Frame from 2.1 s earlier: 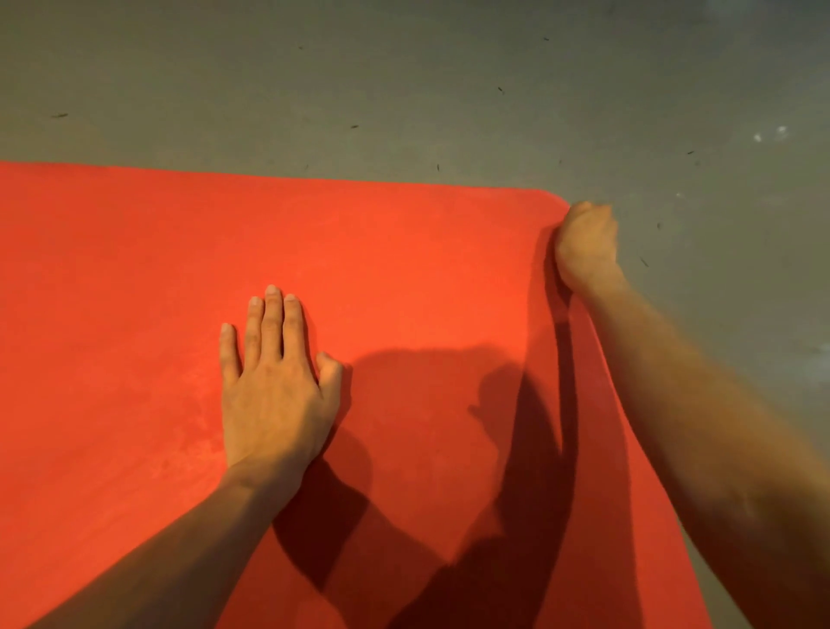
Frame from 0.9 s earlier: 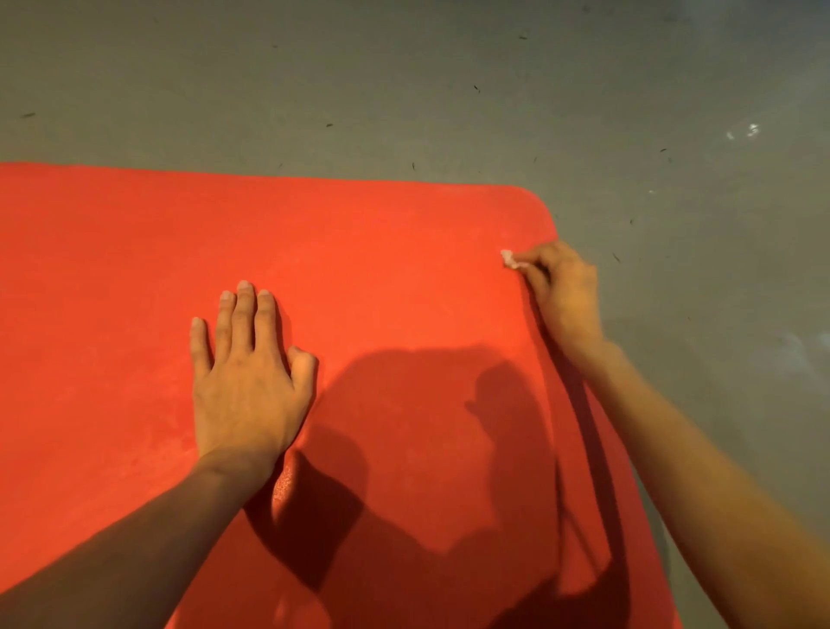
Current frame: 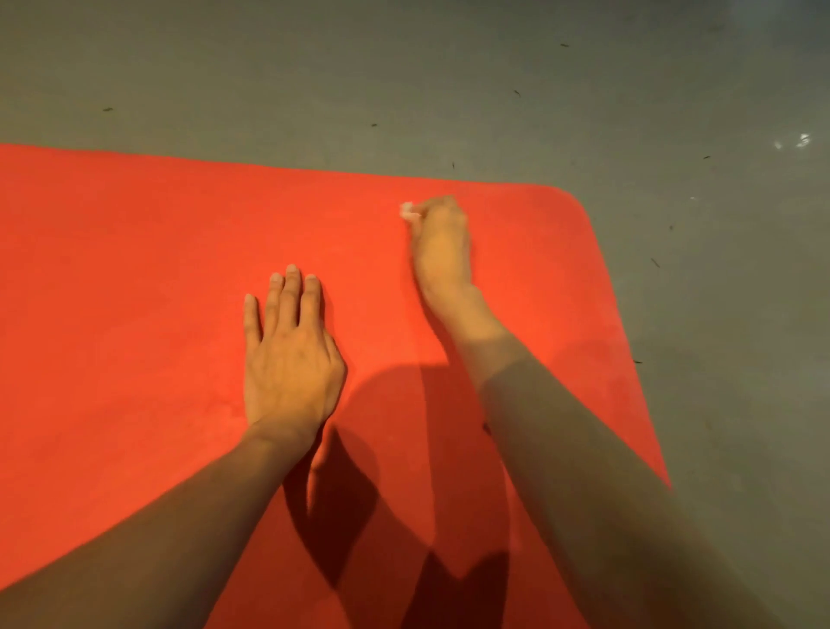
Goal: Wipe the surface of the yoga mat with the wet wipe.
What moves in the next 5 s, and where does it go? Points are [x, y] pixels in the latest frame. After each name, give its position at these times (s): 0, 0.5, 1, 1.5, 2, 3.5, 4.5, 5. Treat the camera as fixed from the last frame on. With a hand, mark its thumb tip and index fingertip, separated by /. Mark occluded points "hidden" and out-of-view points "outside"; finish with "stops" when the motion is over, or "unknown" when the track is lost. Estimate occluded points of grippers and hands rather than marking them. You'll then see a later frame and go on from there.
white wet wipe: [409, 211] [350, 237] [300, 446] [245, 494] [419, 393] [614, 370] [506, 364] [538, 428]
left hand: [318, 328]/[305, 280] [284, 330]/[293, 288] [250, 367]/[274, 334] [227, 432]/[257, 381] [245, 446]/[261, 396] [444, 420]/[436, 364] [431, 404]/[442, 356] [377, 475]/[402, 417]
right hand: [413, 211]/[415, 220] [360, 239]/[356, 233] [316, 449]/[314, 452] [266, 500]/[259, 505] [437, 416]/[433, 410] [627, 381]/[624, 379] [515, 371]/[521, 388] [552, 443]/[546, 446]

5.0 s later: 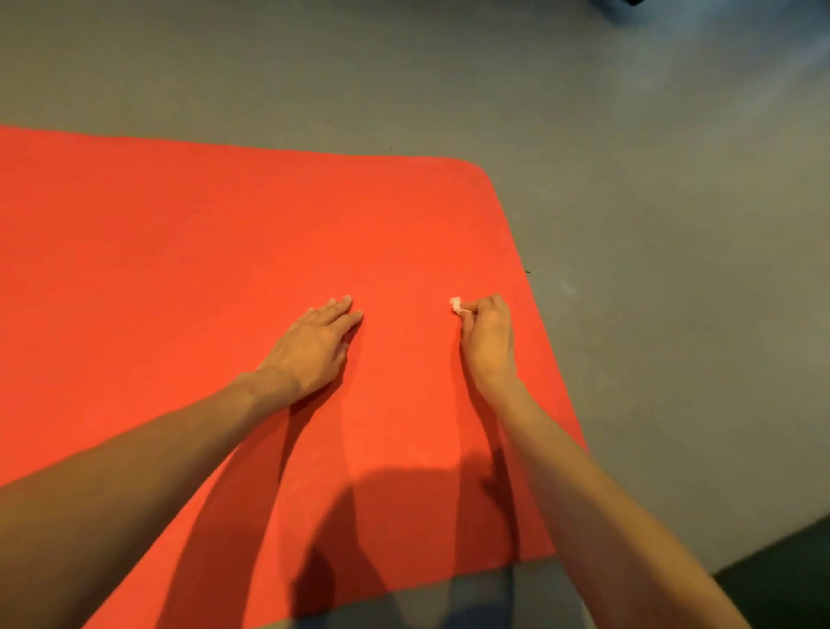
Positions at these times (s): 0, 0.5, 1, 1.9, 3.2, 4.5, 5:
white wet wipe: [456, 306] [477, 355] [487, 385] [524, 322] [605, 506] [522, 515] outside
left hand: [343, 338]/[360, 303] [313, 379]/[339, 333] [348, 375]/[370, 338] [389, 360]/[404, 340] [378, 444]/[399, 408] [356, 569]/[392, 507] outside
right hand: [466, 315]/[464, 319] [488, 372]/[488, 374] [494, 388]/[498, 406] [536, 325]/[529, 323] [615, 530]/[601, 542] [531, 542]/[539, 575] outside

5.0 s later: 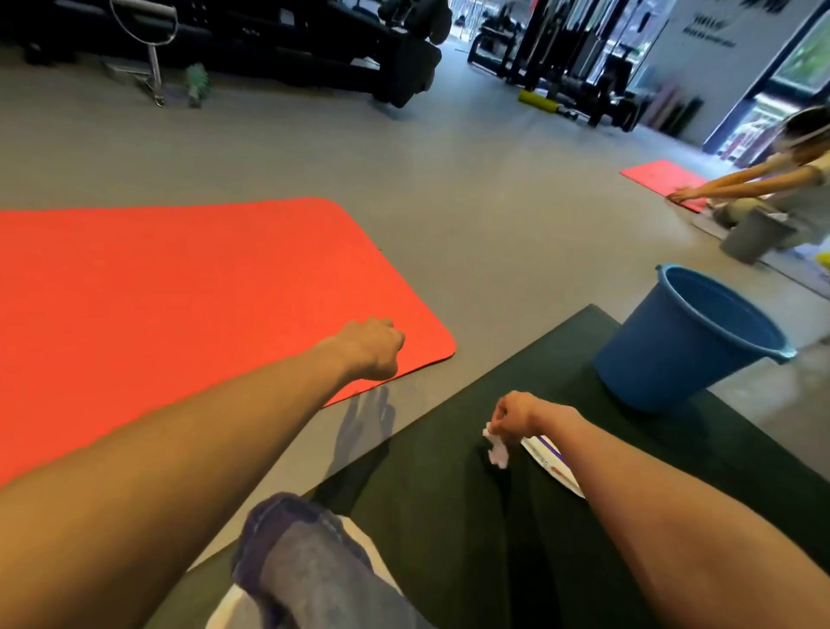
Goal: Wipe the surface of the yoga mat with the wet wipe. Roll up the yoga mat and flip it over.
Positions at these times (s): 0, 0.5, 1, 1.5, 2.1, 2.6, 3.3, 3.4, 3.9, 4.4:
red yoga mat: [188, 311] [188, 311] [188, 311] [214, 296] [123, 310] [104, 348] [143, 321] [133, 324] [109, 330] outside
left hand: [381, 351]/[392, 341] [376, 311]/[386, 301] [370, 322]/[372, 311] [352, 306]/[362, 287] [312, 249]/[307, 243] [248, 359]/[241, 348] [320, 254]/[298, 270] [313, 261]/[269, 283] [243, 306]/[226, 277] [131, 372]/[127, 331]
right hand: [494, 426]/[502, 433] [467, 342]/[470, 349] [436, 342]/[443, 344] [432, 294]/[442, 295] [338, 245]/[327, 250] [315, 347]/[339, 345] [356, 305]/[354, 284] [328, 325]/[334, 295] [305, 286]/[336, 301] [218, 367]/[181, 332]

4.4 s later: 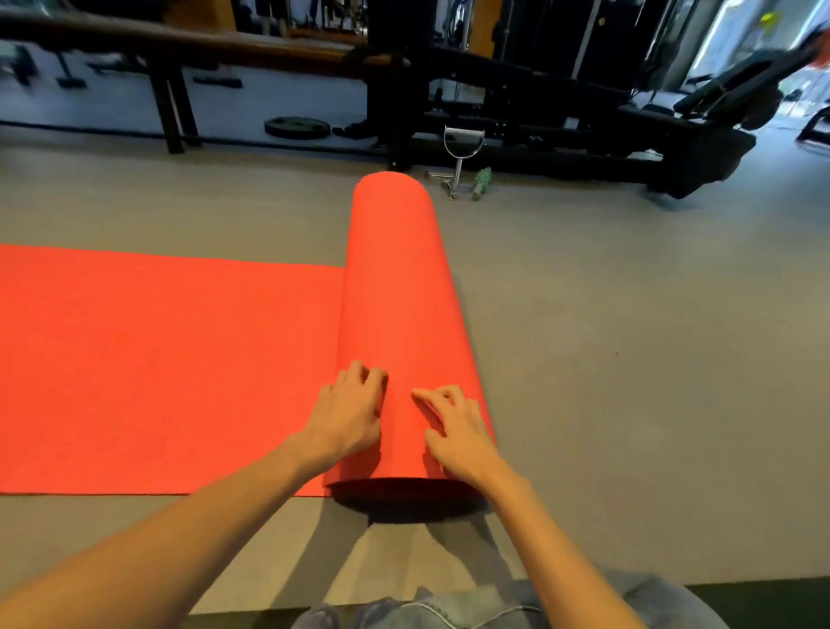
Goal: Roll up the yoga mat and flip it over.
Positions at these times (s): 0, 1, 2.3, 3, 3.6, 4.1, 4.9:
red yoga mat: [305, 363] [324, 365] [247, 361] [347, 380] [314, 383] [324, 369] [292, 364]
left hand: [371, 411]/[379, 378] [413, 392]/[409, 361] [235, 365]/[242, 329] [331, 396]/[350, 345] [301, 366]/[320, 345] [244, 333]/[254, 258] [251, 354]/[274, 326]
right hand: [429, 434]/[411, 391] [550, 330]/[524, 286] [409, 421]/[395, 385] [395, 399]/[376, 351] [384, 428]/[377, 358] [425, 322]/[401, 270] [369, 419]/[339, 349]

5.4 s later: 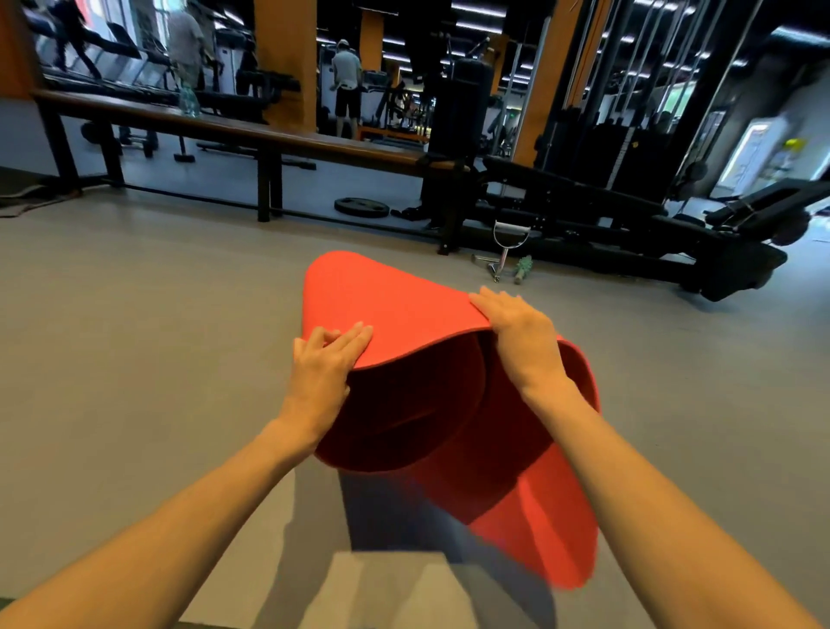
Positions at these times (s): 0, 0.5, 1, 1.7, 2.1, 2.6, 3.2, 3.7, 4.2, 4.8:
red yoga mat: [434, 376] [431, 391] [419, 383] [387, 388] [394, 390] [405, 386] [463, 393] [472, 392] [461, 367] [439, 363]
left hand: [320, 396]/[362, 341] [362, 393]/[396, 376] [306, 393]/[339, 361] [249, 442]/[288, 399] [220, 488]/[265, 431] [317, 434]/[350, 384] [404, 358]/[418, 346] [346, 456]/[363, 390] [310, 352]/[342, 305] [317, 379]/[343, 362]
right hand: [492, 315]/[476, 295] [544, 426]/[519, 379] [466, 345]/[451, 336] [529, 403]/[505, 368] [498, 435]/[466, 402] [440, 434]/[411, 400] [585, 449]/[577, 412] [500, 394]/[470, 356] [555, 425]/[532, 374] [530, 427]/[503, 391]

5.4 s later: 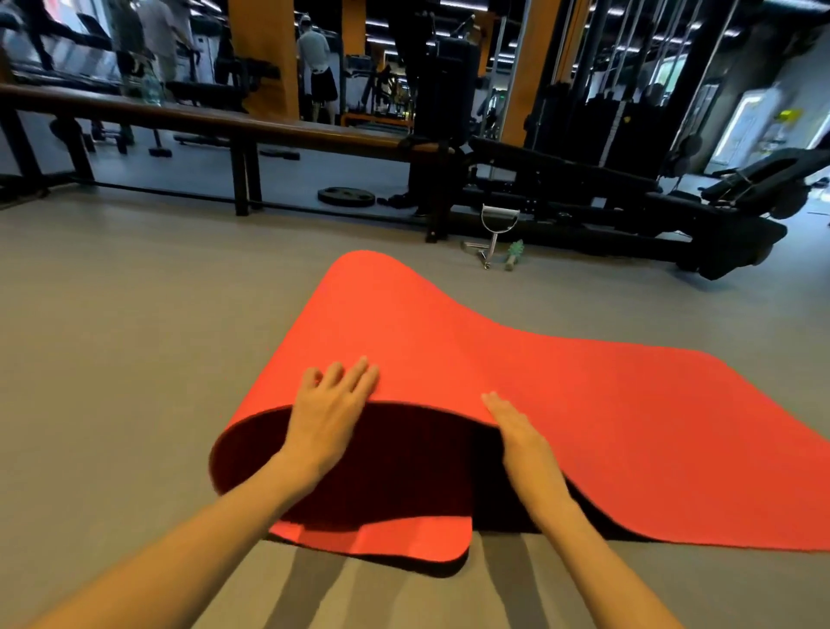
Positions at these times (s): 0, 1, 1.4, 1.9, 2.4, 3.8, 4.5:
red yoga mat: [454, 402] [441, 360] [404, 382] [429, 362] [393, 396] [337, 433] [424, 451]
left hand: [341, 413]/[367, 374] [312, 338]/[343, 332] [228, 438]/[277, 424] [369, 326]/[382, 330] [193, 458]/[249, 423] [205, 504]/[221, 495] [444, 459]/[467, 446]
right hand: [521, 446]/[489, 398] [513, 460]/[495, 410] [487, 473]/[452, 419] [464, 477]/[447, 443] [445, 487]/[414, 445] [406, 528]/[381, 521] [535, 463]/[535, 442]

